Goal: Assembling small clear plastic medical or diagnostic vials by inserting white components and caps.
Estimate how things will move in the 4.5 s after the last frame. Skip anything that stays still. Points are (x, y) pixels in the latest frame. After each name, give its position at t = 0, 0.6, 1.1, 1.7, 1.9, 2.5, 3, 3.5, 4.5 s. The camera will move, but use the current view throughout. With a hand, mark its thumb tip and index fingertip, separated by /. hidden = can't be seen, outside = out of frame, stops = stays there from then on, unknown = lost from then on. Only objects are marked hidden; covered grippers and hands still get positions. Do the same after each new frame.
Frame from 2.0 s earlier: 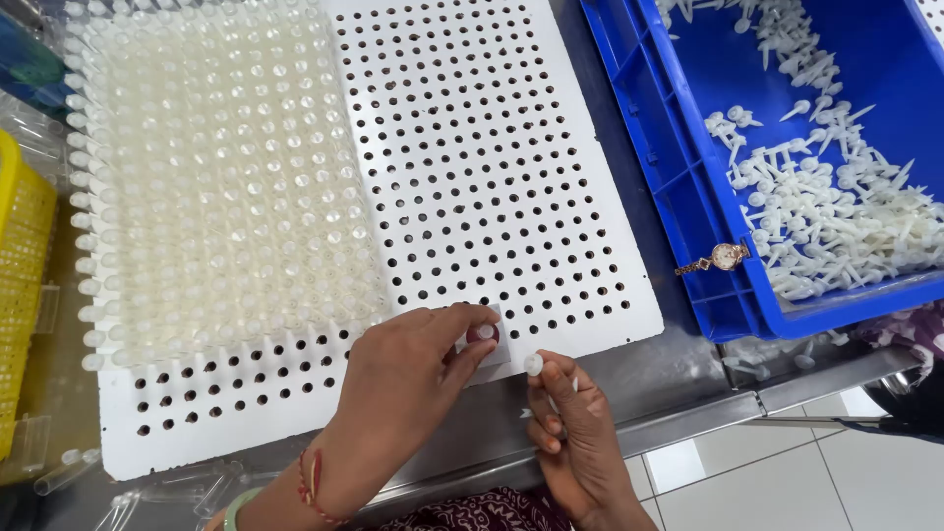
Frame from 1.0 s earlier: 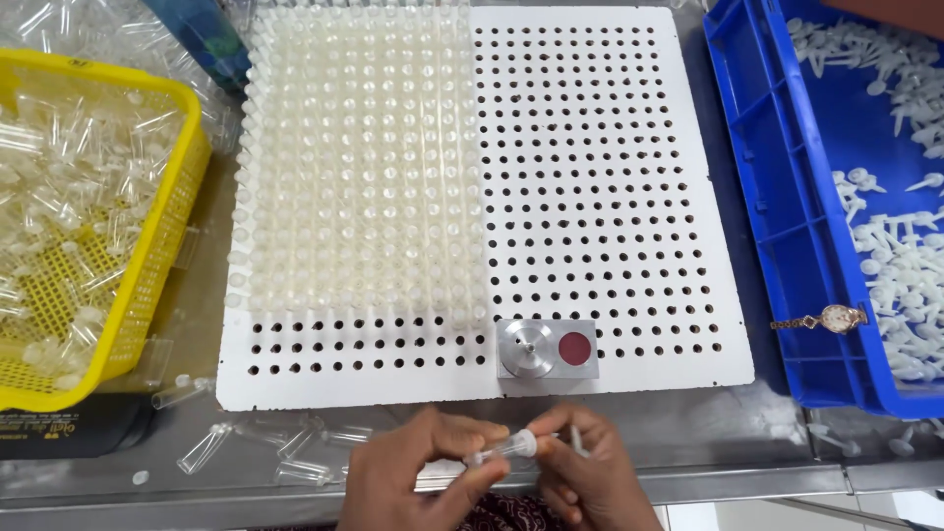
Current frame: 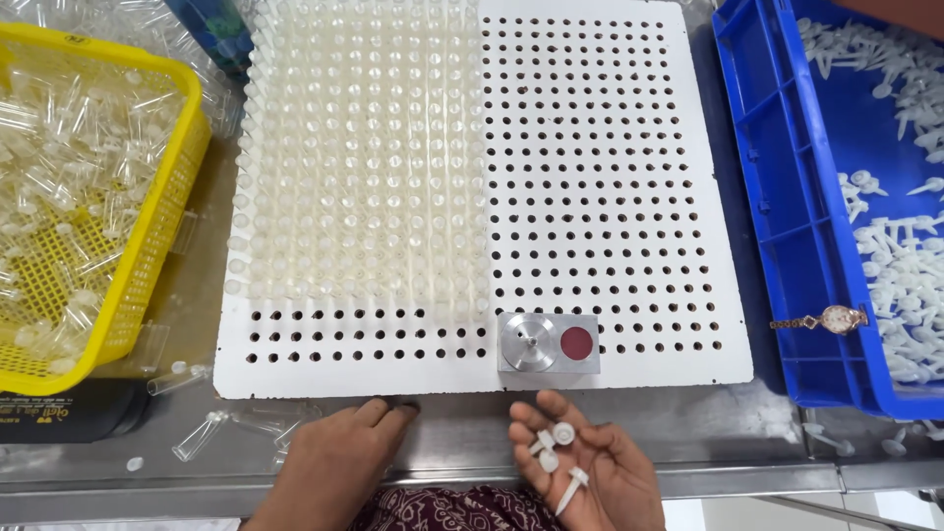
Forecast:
clear plastic vial: hidden (594, 343) (584, 366) (475, 382) (375, 334) (416, 311) hidden hidden hidden
white pointed insert cap: (562, 434) (633, 405) (605, 407) (528, 396) hidden hidden hidden hidden hidden
white pointed insert cap: hidden hidden hidden hidden hidden (564, 428) (570, 418) (597, 397) (600, 391)
left hand: (387, 442)/(407, 412) (613, 358)/(615, 331) (599, 380)/(583, 358) (477, 394)/(468, 389) (392, 339)/(374, 327) (423, 332)/(410, 305) (388, 446)/(390, 427) (383, 440)/(387, 422) (610, 365)/(601, 348)
right hand: (582, 429)/(541, 397) (653, 405)/(606, 382) (621, 414)/(615, 403) (562, 440)/(540, 441) (596, 411)/(572, 415) (559, 438)/(556, 406) (577, 432)/(560, 410) (609, 408)/(583, 389) (614, 402)/(606, 390)

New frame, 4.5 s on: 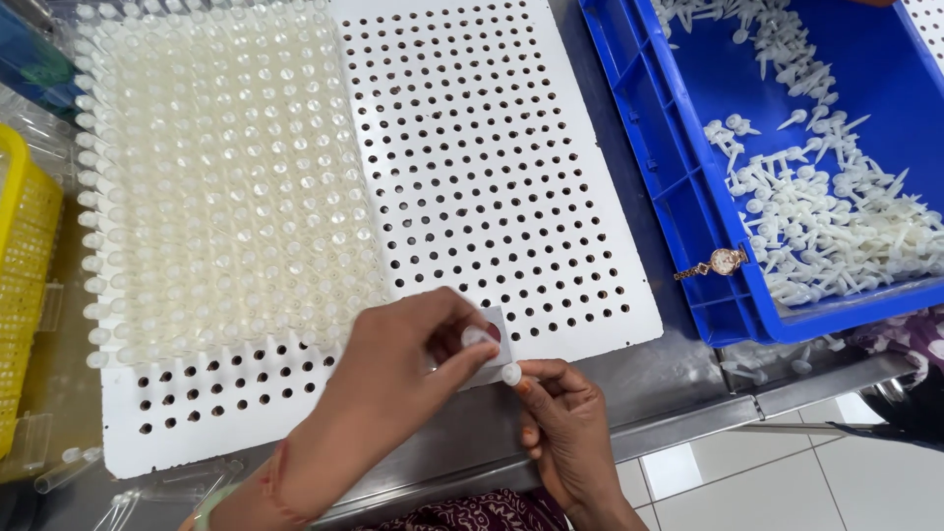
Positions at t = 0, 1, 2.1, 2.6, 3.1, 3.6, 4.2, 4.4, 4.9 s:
clear plastic vial: (475, 341) (250, 369) hidden hidden hidden hidden hidden hidden hidden
handful of white insert caps: hidden hidden (770, 245) (911, 232) (481, 455) (434, 447) (420, 437) (423, 437) (456, 454)
left hand: (490, 349)/(483, 335) (266, 376)/(248, 355) (290, 361)/(286, 347) (284, 382)/(282, 370) (430, 446)/(434, 436) (347, 428)/(384, 409) (329, 424)/(371, 390) (328, 423)/(371, 391) (250, 474)/(260, 456)
right hand: (524, 381)/(517, 371) (508, 386)/(481, 429) (748, 266)/(747, 230) outside (513, 380)/(500, 423) (458, 383)/(424, 386) (445, 377)/(403, 359) (445, 379)/(403, 356) (471, 400)/(443, 401)

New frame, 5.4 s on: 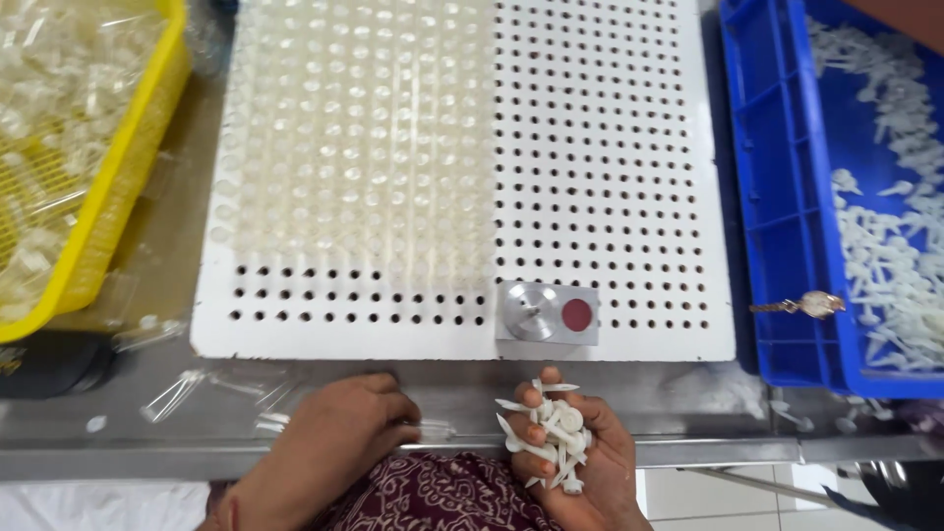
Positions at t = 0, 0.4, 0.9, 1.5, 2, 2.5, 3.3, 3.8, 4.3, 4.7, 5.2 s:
handful of white insert caps: (555, 434) (665, 428) (609, 418) (626, 409) (603, 430) (581, 414) (570, 405) (563, 401) (622, 414) (632, 418) (568, 419)
clear plastic vial: (428, 431) (478, 425) (589, 312) (604, 311) (561, 364) (518, 372) (373, 276) hidden hidden hidden hidden
white pointed insert cap: hidden hidden hidden (625, 377) (577, 394) (539, 387) hidden hidden hidden hidden hidden
clear plastic vial: hidden hidden hidden hidden hidden hidden hidden hidden (605, 319) (573, 361) (491, 403)
white pointed insert cap: hidden hidden hidden hidden hidden hidden hidden (541, 389) (623, 371) (578, 391) (517, 419)
left hand: (414, 436)/(413, 418) (471, 442)/(483, 403) (574, 317)/(594, 287) (608, 324)/(604, 304) (555, 359)/(541, 360) (513, 379)/(505, 366) (385, 290)/(377, 262) (313, 402)/(307, 385) (606, 335)/(620, 310) (583, 361)/(557, 356) (501, 412)/(482, 404)
right hand: (572, 400)/(547, 375) (698, 394)/(682, 379) (637, 378)/(605, 360) (657, 372)/(624, 373) (596, 394)/(580, 391) (557, 408)/(548, 398) (496, 388)/(505, 373) (538, 402)/(532, 388) (645, 383)/(638, 363) (592, 401)/(599, 385) (526, 425)/(522, 415)

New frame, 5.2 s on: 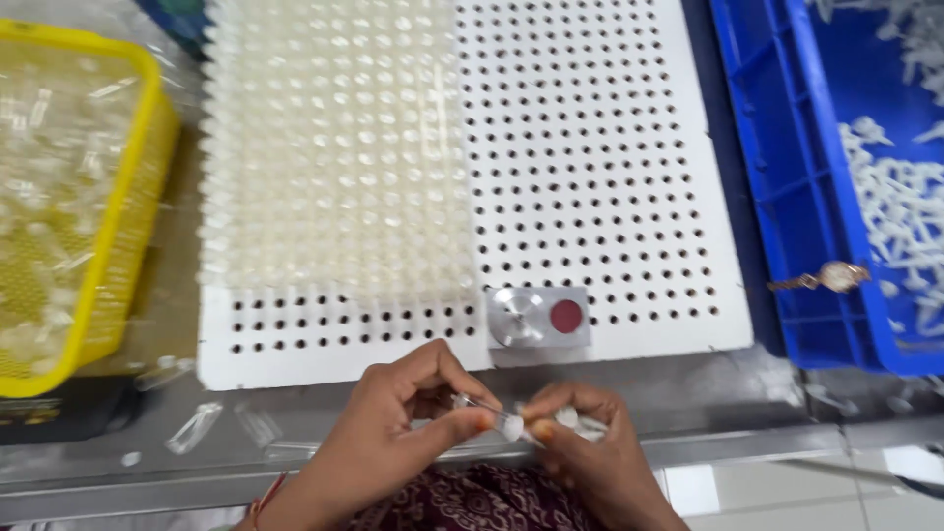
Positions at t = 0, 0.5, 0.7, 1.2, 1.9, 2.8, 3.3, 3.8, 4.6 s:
handful of white insert caps: (575, 423) (560, 421) (566, 424) (551, 418) (556, 414) (529, 415) (539, 420) (559, 427) (601, 404)
clear plastic vial: (479, 412) (341, 288) hidden hidden hidden hidden hidden hidden hidden
handful of clear vials: hidden hidden hidden (70, 132) (1, 167) (382, 374) (398, 412) stops
clear plastic vial: hidden hidden hidden hidden hidden hidden (415, 344) (407, 355) (566, 324)
white pointed insert cap: hidden hidden hidden hidden hidden hidden hidden (549, 387) (587, 377)
left hand: (488, 421)/(472, 413) (344, 297)/(328, 275) (133, 218)/(118, 220) (150, 166)/(72, 88) (71, 187)/(13, 158) (433, 414)/(424, 370) (408, 419)/(415, 391) (384, 354)/(399, 333) (580, 340)/(591, 311)
right hand: (530, 431)/(527, 421) (577, 376)/(537, 364) (570, 379)/(540, 375) (558, 370)/(527, 369) (561, 378)/(539, 367) (528, 380)/(506, 367) (535, 378)/(512, 368) (553, 395)/(540, 378) (591, 391)/(587, 364)

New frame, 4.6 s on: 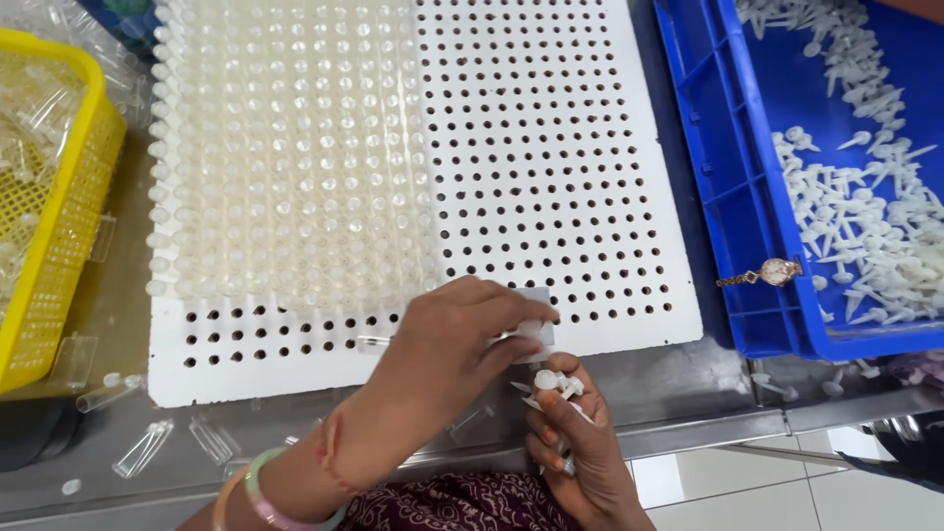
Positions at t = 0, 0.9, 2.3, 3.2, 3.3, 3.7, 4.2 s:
handful of white insert caps: (559, 406) (579, 408) (547, 439) (567, 419) (563, 417) (507, 458) (509, 441)
clear plastic vial: (524, 330) (495, 410) hidden hidden hidden hidden hidden
white pointed insert cap: (546, 381) (521, 400) hidden hidden hidden hidden hidden
clear plastic vial: (375, 345) (375, 345) (401, 349) (501, 388) (504, 394) (190, 337) (206, 304)
white pointed insert cap: hidden hidden (534, 435) (534, 396) (538, 392) (238, 331) hidden
left hand: (538, 345)/(547, 317) (509, 423)/(487, 409) (411, 355)/(406, 334) (515, 395)/(505, 387) (520, 409)/(509, 389) (232, 341)/(219, 324) (219, 304)/(190, 290)
right hand: (549, 393)/(545, 367) (540, 405)/(543, 400) (537, 403)/(522, 384) (554, 394)/(544, 394) (552, 388)/(541, 393) (489, 452)/(480, 455) (510, 408)/(497, 408)

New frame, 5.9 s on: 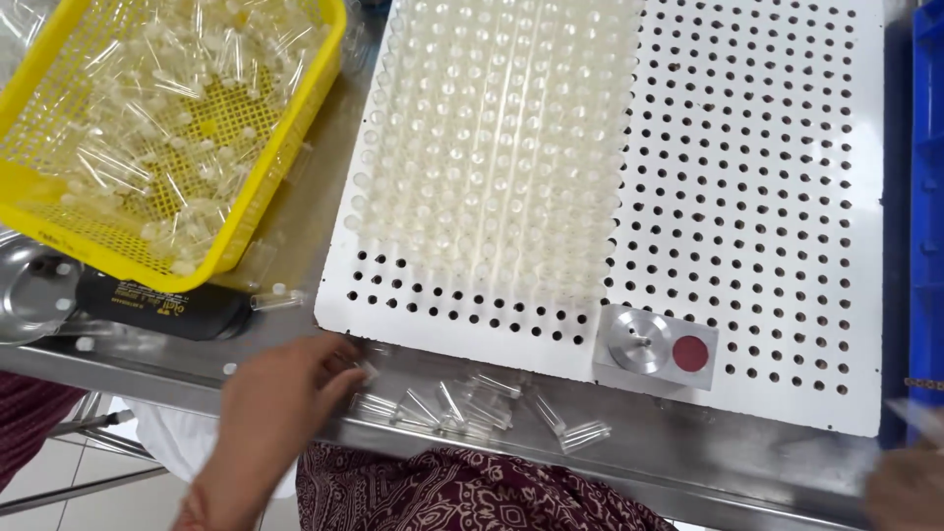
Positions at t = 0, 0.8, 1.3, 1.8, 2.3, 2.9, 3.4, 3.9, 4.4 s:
handful of white insert caps: hidden (723, 520) (732, 505) (728, 492) (676, 507) (650, 476) (645, 481) (664, 503) (697, 509)
clear plastic vial: (361, 369) (448, 358) (742, 375) (669, 447) (342, 265) (384, 281) hidden hidden hidden
white pointed insert cap: hidden hidden (706, 443) (676, 454) (387, 266) hidden hidden hidden hidden
clear plastic vial: hidden hidden hidden hidden hidden hidden hidden (677, 387) (701, 422)
white pointed insert cap: hidden hidden hidden hidden hidden hidden (644, 440) (670, 441) (684, 458)
left hand: (363, 371)/(346, 363) (458, 417)/(449, 356) (744, 397)/(770, 362) (675, 466)/(658, 450) (325, 252)/(299, 248) (401, 295)/(385, 272) (494, 424)/(498, 399) (682, 411)/(696, 365) (705, 432)/(704, 401)
right hand: outside (726, 474)/(714, 459) (723, 458)/(717, 452) (697, 463)/(693, 462) (692, 453)/(666, 449) (672, 433)/(637, 426) (666, 444)/(637, 418) (689, 459)/(655, 421) (703, 461)/(686, 467)

